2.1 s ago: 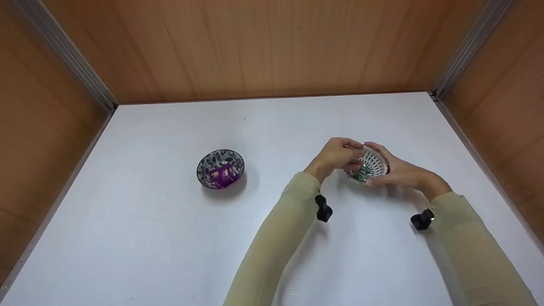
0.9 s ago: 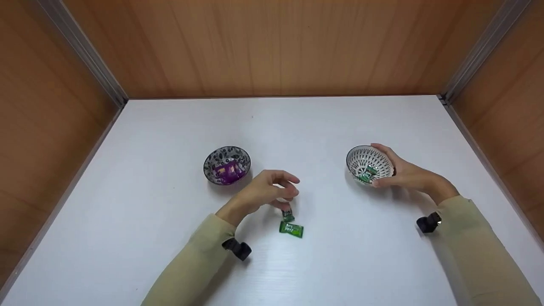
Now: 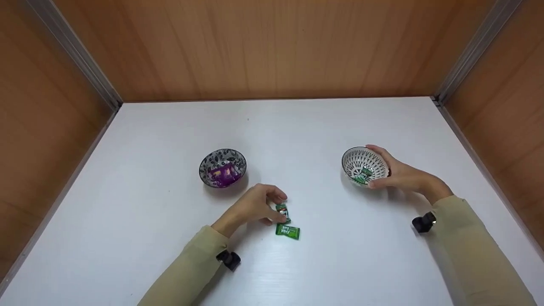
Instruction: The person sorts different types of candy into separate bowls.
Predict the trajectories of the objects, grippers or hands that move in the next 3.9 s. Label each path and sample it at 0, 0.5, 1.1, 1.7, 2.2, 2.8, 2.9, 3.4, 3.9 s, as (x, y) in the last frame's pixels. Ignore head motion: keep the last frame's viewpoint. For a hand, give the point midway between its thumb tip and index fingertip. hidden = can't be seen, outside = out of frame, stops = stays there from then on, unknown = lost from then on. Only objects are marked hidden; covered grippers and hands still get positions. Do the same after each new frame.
green wrapped candy: (283, 213) (282, 210) (282, 209) (294, 206) (318, 202) (344, 187) (349, 183) (361, 167) (362, 157)
left hand: (282, 212) (282, 213) (282, 214) (293, 211) (317, 206) (344, 190) (348, 185) (359, 165) (359, 153)

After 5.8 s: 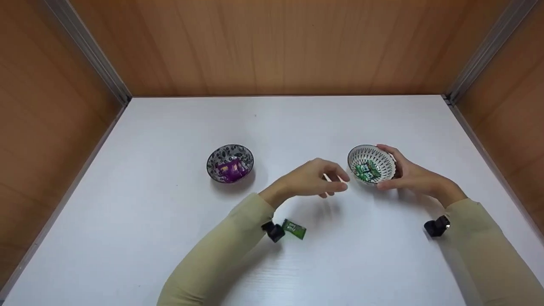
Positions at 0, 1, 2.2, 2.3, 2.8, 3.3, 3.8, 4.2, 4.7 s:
green wrapped candy: (294, 229) (292, 231) (301, 218) (303, 216) (317, 203) (335, 193) (350, 184) (360, 174) (373, 165)
left hand: (344, 187) (292, 234) (297, 226) (299, 223) (315, 212) (332, 201) (347, 190) (355, 181) (369, 171)

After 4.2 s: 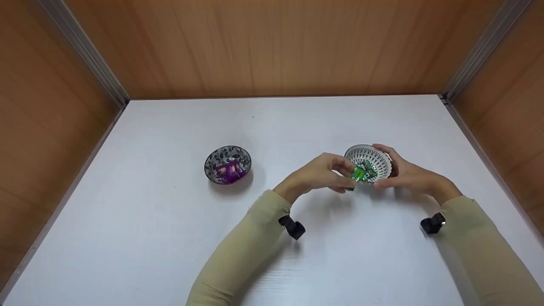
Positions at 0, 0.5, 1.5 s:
green wrapped candy: (357, 174) (370, 165) (367, 150)
left hand: (352, 181) (366, 170) (364, 156)

